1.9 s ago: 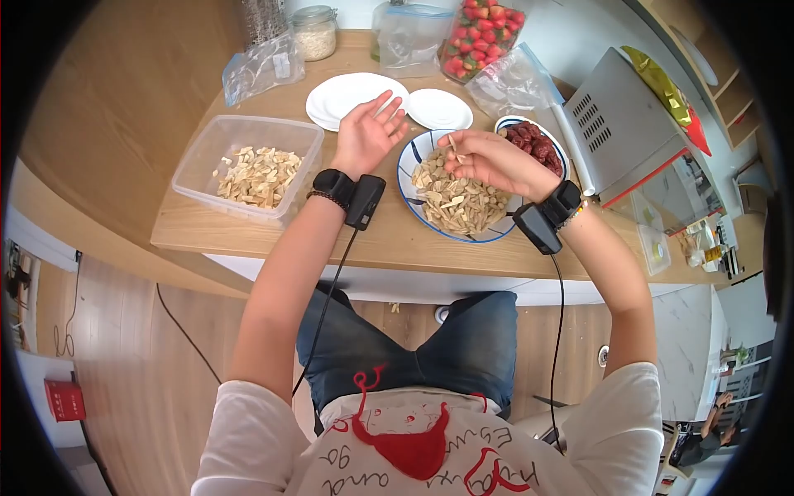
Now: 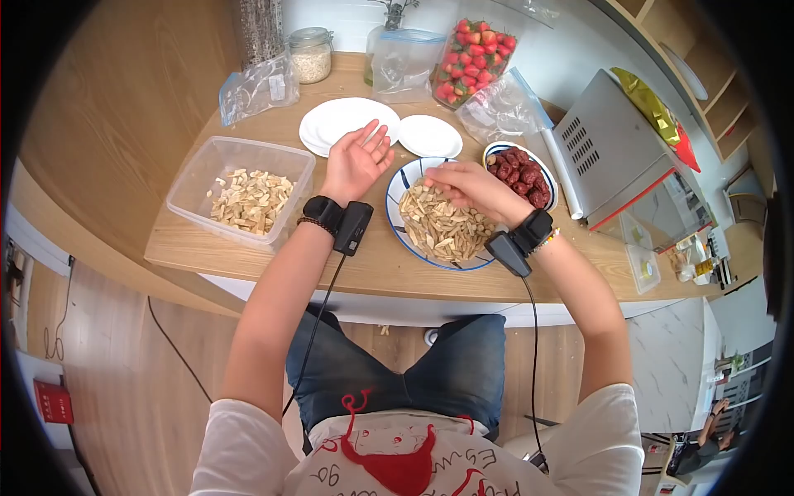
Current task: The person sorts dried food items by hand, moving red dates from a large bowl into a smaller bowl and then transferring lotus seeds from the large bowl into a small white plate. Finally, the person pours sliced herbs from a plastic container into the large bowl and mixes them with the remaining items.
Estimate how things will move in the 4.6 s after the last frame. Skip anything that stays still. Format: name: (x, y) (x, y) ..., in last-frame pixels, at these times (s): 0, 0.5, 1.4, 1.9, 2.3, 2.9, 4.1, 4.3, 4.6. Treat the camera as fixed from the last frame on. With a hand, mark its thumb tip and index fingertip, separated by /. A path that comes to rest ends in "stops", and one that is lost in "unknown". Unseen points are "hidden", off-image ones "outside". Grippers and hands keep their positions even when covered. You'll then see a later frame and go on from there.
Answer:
small handful of pale herb slices: (437, 184) (408, 197) (472, 184) (458, 194) (435, 177) hidden hidden hidden hidden
right hand: (431, 172)/(430, 190) (403, 207)/(417, 195) (470, 157)/(444, 170) (459, 174)/(428, 174) (418, 143)/(397, 146) (323, 98)/(319, 119) (433, 172)/(432, 173) (445, 165)/(438, 169) (425, 180)/(421, 188)

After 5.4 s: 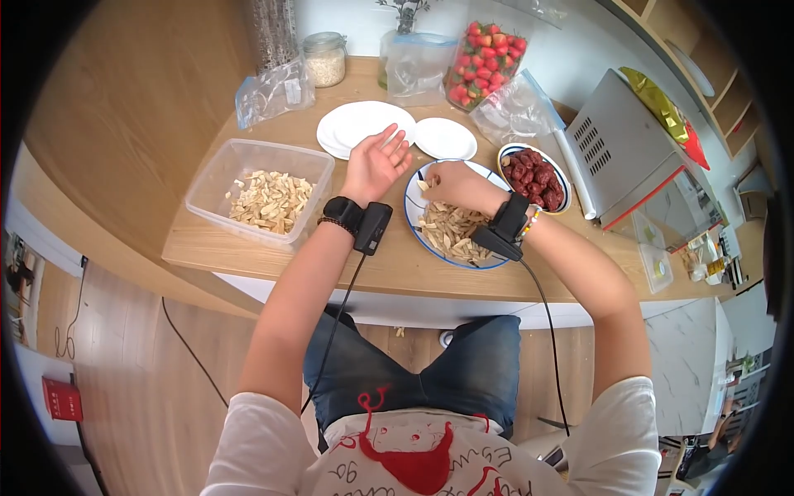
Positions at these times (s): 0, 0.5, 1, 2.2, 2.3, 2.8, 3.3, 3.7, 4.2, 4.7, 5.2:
small handful of pale herb slices: (424, 185) (457, 172) (468, 182) (279, 163) (279, 150) hidden hidden hidden hidden hidden hidden
right hand: (426, 198)/(434, 190) (461, 165)/(452, 170) (473, 162)/(458, 170) (280, 118)/(263, 144) (281, 107)/(262, 141) (289, 94)/(272, 136) (435, 188)/(434, 177) (437, 213)/(436, 203) (449, 207)/(443, 192) (449, 197)/(439, 188) (440, 213)/(431, 206)

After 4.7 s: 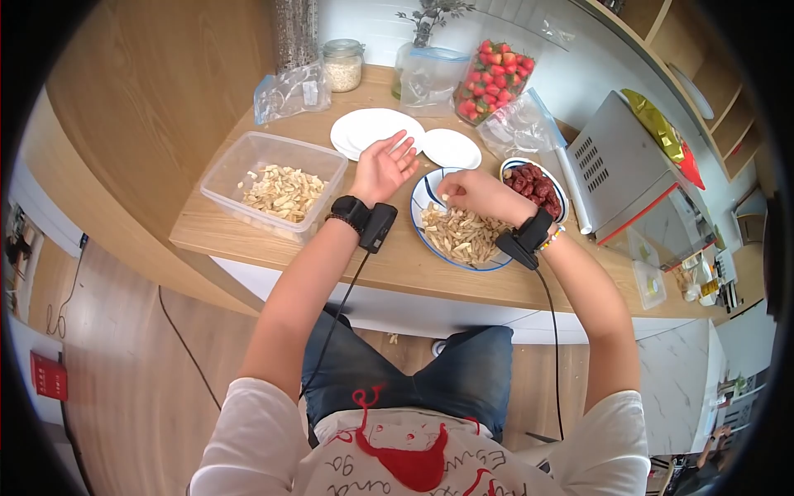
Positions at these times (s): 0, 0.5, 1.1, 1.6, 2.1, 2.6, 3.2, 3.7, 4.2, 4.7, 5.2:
pale herb slice: (445, 197) (433, 213) (435, 160) hidden hidden hidden hidden hidden hidden hidden hidden
right hand: (452, 202)/(443, 194) (443, 217)/(435, 210) (442, 169)/(438, 165) (365, 133)/(353, 128) (446, 206)/(435, 201) (429, 212)/(435, 205) (445, 199)/(445, 193) (447, 212)/(449, 205) (338, 104)/(336, 109) (467, 200)/(457, 183) (472, 199)/(470, 196)

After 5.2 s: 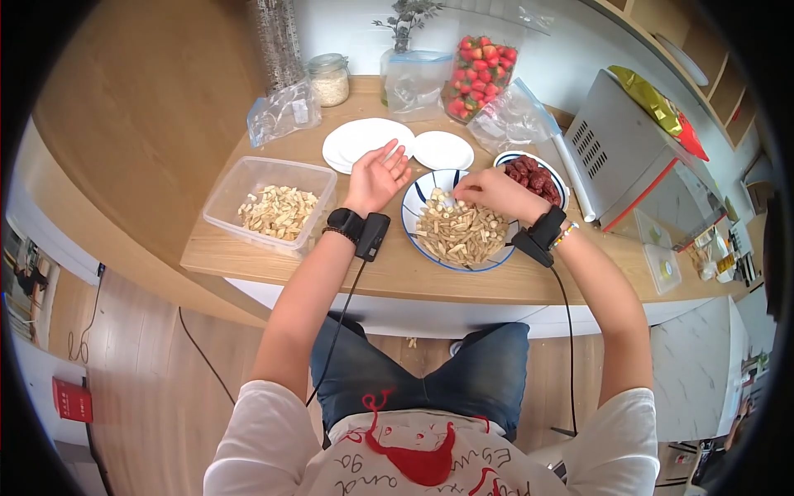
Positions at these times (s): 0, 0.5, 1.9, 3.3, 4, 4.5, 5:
few pale herb slices: hidden hidden hidden (475, 183) (476, 180) (463, 179) (463, 169)
right hand: (462, 199)/(460, 197) (459, 221)/(459, 211) (478, 234)/(458, 203) (473, 170)/(459, 172) (478, 166)/(463, 167) (458, 154)/(444, 159) (460, 150)/(439, 155)

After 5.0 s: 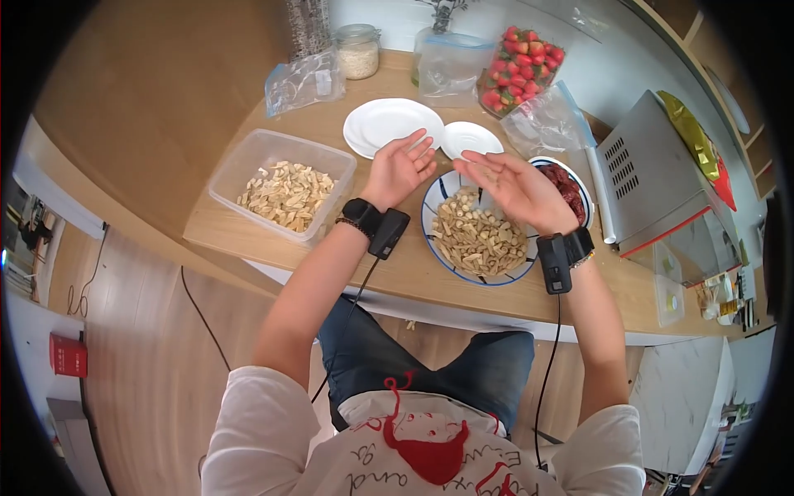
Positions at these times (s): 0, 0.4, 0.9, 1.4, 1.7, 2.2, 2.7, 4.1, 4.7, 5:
few pale herb slices: (495, 177) (388, 116) (343, 139) (319, 164) (311, 175) hidden hidden hidden hidden hidden
right hand: (495, 156)/(472, 157) (381, 116)/(362, 105) (323, 121)/(307, 128) (299, 157)/(292, 154) (283, 169)/(281, 159) (285, 140)/(276, 133) (403, 120)/(402, 122) (479, 227)/(473, 221) (493, 198)/(481, 206) (500, 208)/(481, 207)

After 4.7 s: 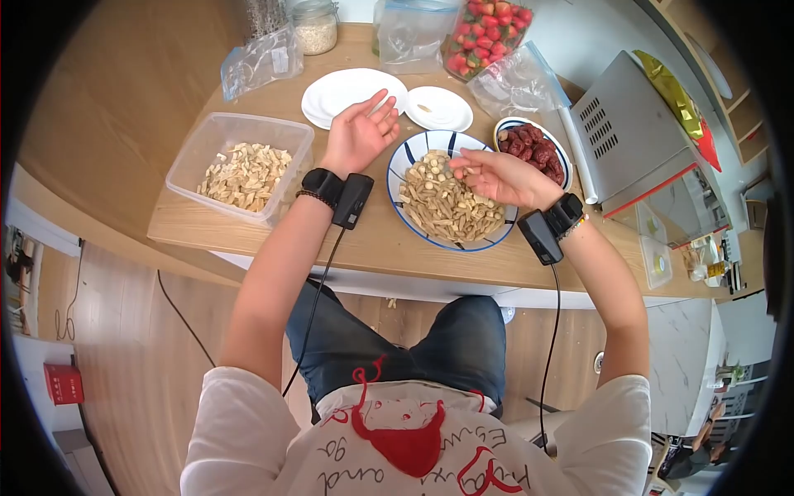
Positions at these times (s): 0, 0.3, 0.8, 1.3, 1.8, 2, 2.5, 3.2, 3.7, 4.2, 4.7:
left hand: (369, 103)/(387, 92) (369, 104)/(387, 91) (370, 102)/(387, 91) (371, 100)/(388, 94) (377, 97)/(363, 120) (389, 102)/(368, 123) (391, 102)/(372, 121) (383, 96)/(367, 118) (376, 104)/(359, 125) (379, 112)/(362, 129) (373, 118)/(361, 132)
right hand: (464, 158)/(451, 167) (472, 167)/(451, 168) (473, 154)/(449, 149) (473, 134)/(452, 144) (472, 134)/(450, 137) (487, 133)/(471, 132) (463, 138)/(464, 155) (487, 180)/(486, 174) (475, 188)/(478, 184) (471, 176)/(460, 179) (477, 165)/(467, 172)

